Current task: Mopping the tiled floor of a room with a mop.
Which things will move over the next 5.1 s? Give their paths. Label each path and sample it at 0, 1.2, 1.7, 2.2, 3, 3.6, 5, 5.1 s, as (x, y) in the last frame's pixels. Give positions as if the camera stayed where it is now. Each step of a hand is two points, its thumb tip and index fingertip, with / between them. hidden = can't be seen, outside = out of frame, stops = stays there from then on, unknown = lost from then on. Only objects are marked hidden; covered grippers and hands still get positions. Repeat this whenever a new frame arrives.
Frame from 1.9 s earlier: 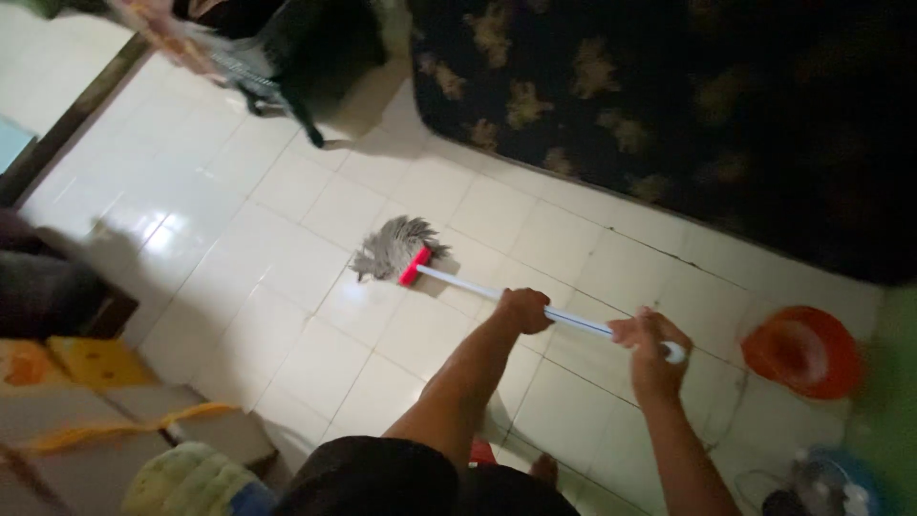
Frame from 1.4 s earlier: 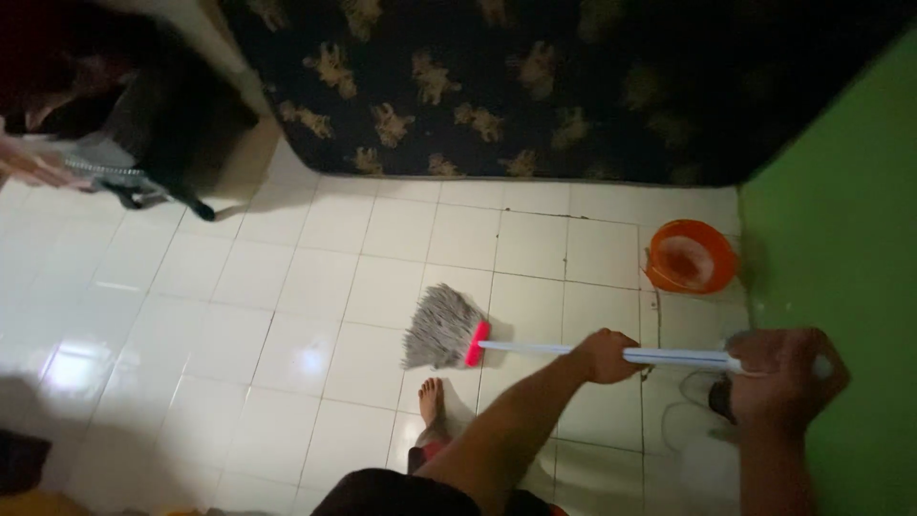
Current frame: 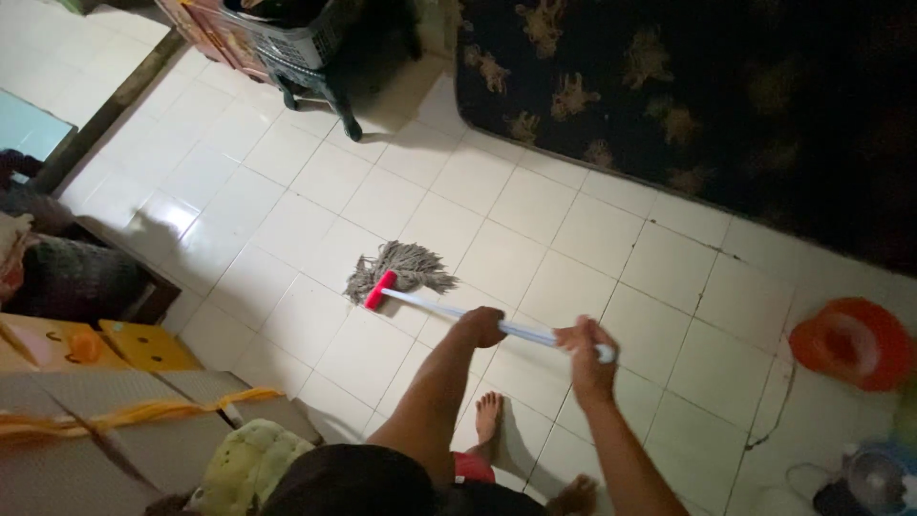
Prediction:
string mop with grey strands, red clamp and pale handle: (383, 291) (699, 439) (722, 471) (560, 428) (302, 372) (318, 373) (469, 418) (484, 418)
left hand: (508, 334)/(502, 325) outside outside outside/(758, 514) (461, 334)/(455, 328) (443, 298)/(436, 299) (433, 284)/(436, 298) (436, 284)/(440, 298)
right hand: (591, 319)/(575, 342) outside outside outside (498, 299)/(504, 318) (460, 235)/(478, 250) (388, 223)/(415, 216) (390, 226)/(415, 213)

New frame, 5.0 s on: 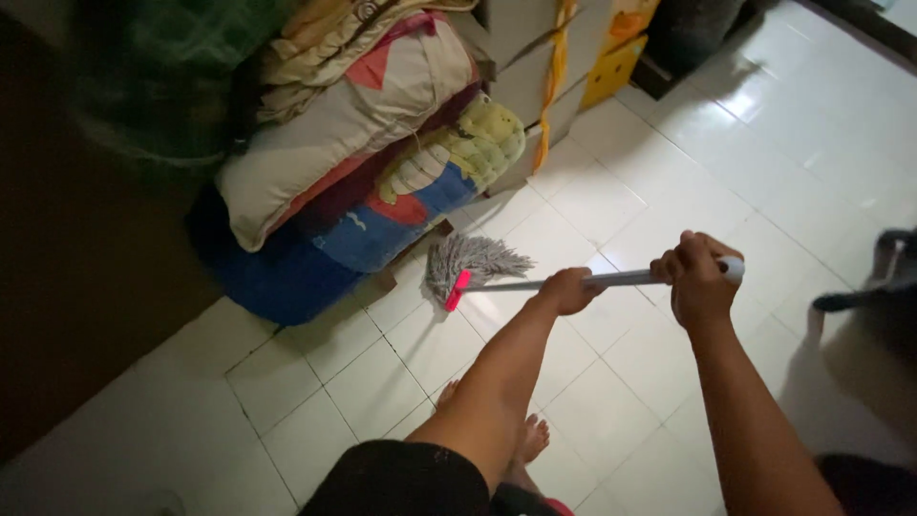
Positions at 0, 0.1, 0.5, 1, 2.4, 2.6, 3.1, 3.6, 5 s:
string mop with grey strands, red clamp and pale handle: (460, 290) (456, 303) (422, 358) (311, 413) (486, 231) (510, 223) (469, 271) (311, 382) (531, 236)
left hand: (607, 289)/(590, 291) (606, 293)/(589, 296) (581, 306)/(565, 312) (449, 308)/(442, 315) (586, 218)/(581, 221) (596, 224)/(588, 223) (600, 222)/(594, 229) (452, 271)/(449, 274) (625, 196)/(621, 203)
right hand: (686, 233)/(692, 266) (683, 236)/(696, 267) (643, 245)/(660, 268) (464, 249)/(473, 262) (603, 154)/(605, 191) (602, 166)/(608, 206) (662, 164)/(677, 162) (481, 214)/(494, 216) (671, 99)/(678, 135)

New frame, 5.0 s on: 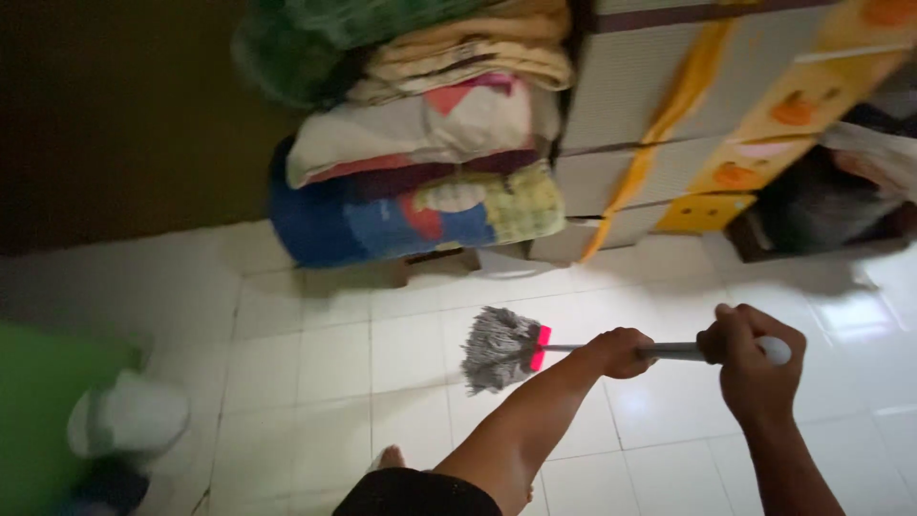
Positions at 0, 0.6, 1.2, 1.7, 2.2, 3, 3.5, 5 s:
string mop with grey strands, red clamp and pale handle: (542, 348) (596, 370) (358, 421) (230, 363) (278, 353) (610, 381) (566, 410) (292, 327)
left hand: (656, 360)/(650, 363) (690, 400)/(673, 395) (519, 417)/(518, 413) (386, 348)/(383, 342) (439, 334)/(437, 332) (691, 402)/(687, 399) (719, 427)/(707, 422) (434, 301)/(433, 299)
right hand: (726, 306)/(717, 344) (747, 375)/(747, 412) (586, 379)/(593, 421) (418, 317)/(418, 339) (494, 288)/(496, 313) (734, 400)/(742, 430) (825, 413)/(831, 456) (471, 262)/(477, 280)

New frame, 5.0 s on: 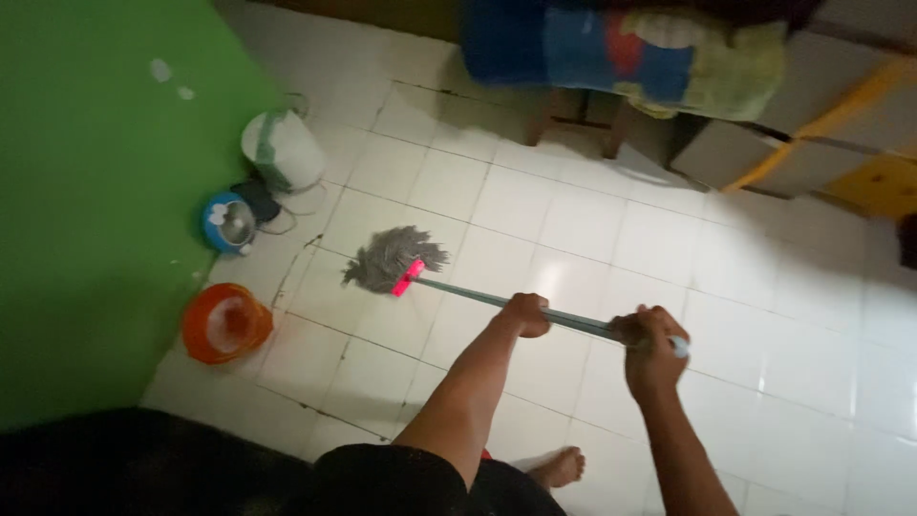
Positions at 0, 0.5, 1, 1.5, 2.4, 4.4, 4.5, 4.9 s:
string mop with grey strands, red clamp and pale handle: (410, 278) (575, 423) outside (573, 459) (266, 366) (437, 417) (396, 421) (190, 403)
left hand: (546, 321)/(543, 317) (721, 498)/(712, 491) outside outside (407, 388)/(401, 383) (612, 444)/(589, 447) (568, 435)/(551, 435) (368, 392)/(360, 395)
right hand: (643, 311)/(643, 332) outside outside outside (443, 384)/(440, 407) unknown

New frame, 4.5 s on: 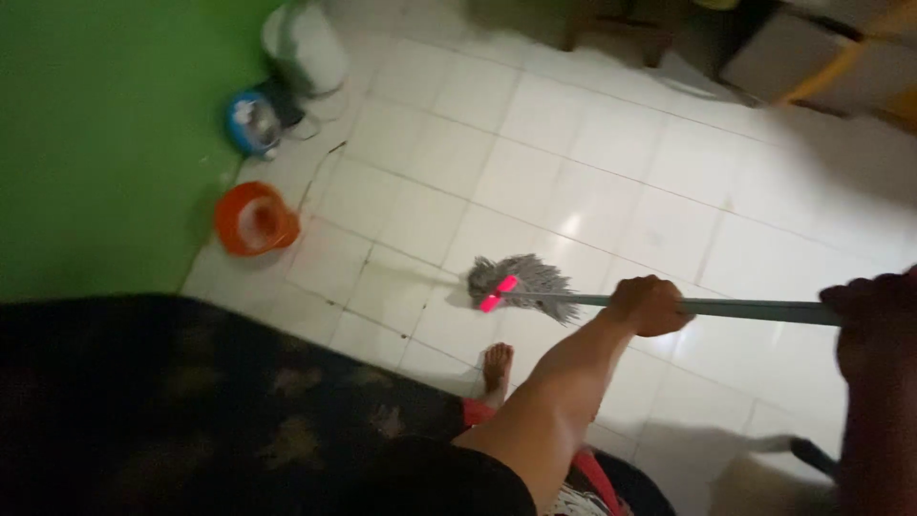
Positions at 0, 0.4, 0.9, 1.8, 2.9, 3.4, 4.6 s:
string mop with grey strands, red clamp and pale handle: (500, 294) (314, 261) (349, 174) (715, 156) (820, 62) (783, 124) (698, 300)
left hand: (690, 313)/(665, 315) (469, 269)/(459, 273) (490, 233)/(496, 227) (732, 320)/(721, 317) (742, 191)/(750, 197) (734, 265)/(734, 272) (614, 449)/(611, 463)

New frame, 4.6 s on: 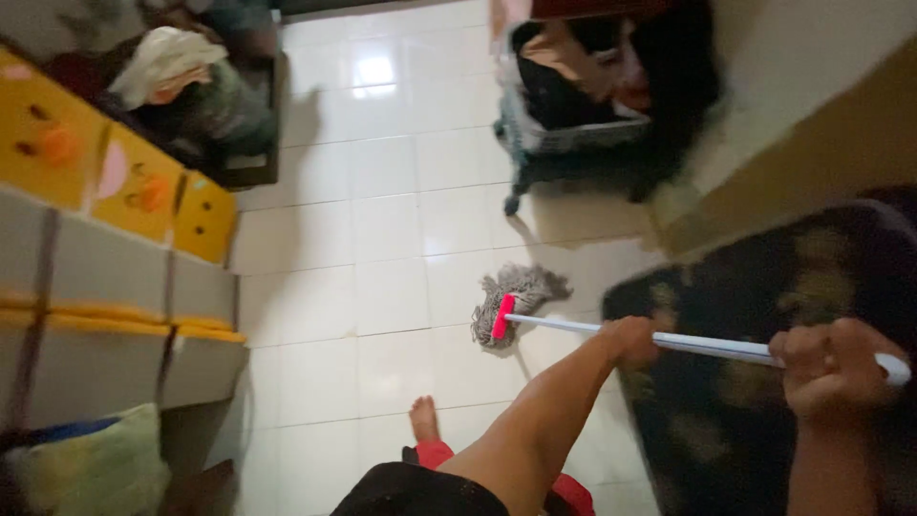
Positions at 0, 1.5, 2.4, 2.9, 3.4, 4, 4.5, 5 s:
string mop with grey strands, red clamp and pale handle: (504, 317) (390, 399) (646, 478) (494, 464) (252, 415) (149, 411) (405, 465) outside
left hand: (651, 351)/(654, 346) (508, 382)/(509, 380) (683, 485)/(678, 469) (612, 466)/(612, 450) (428, 407)/(431, 398) (320, 405)/(320, 396) (557, 430)/(552, 422) outside
right hand: (819, 333)/(836, 374) (594, 396)/(602, 441) outside (723, 508)/outside (474, 415)/(486, 463) (304, 454)/(310, 483) (673, 487)/outside outside

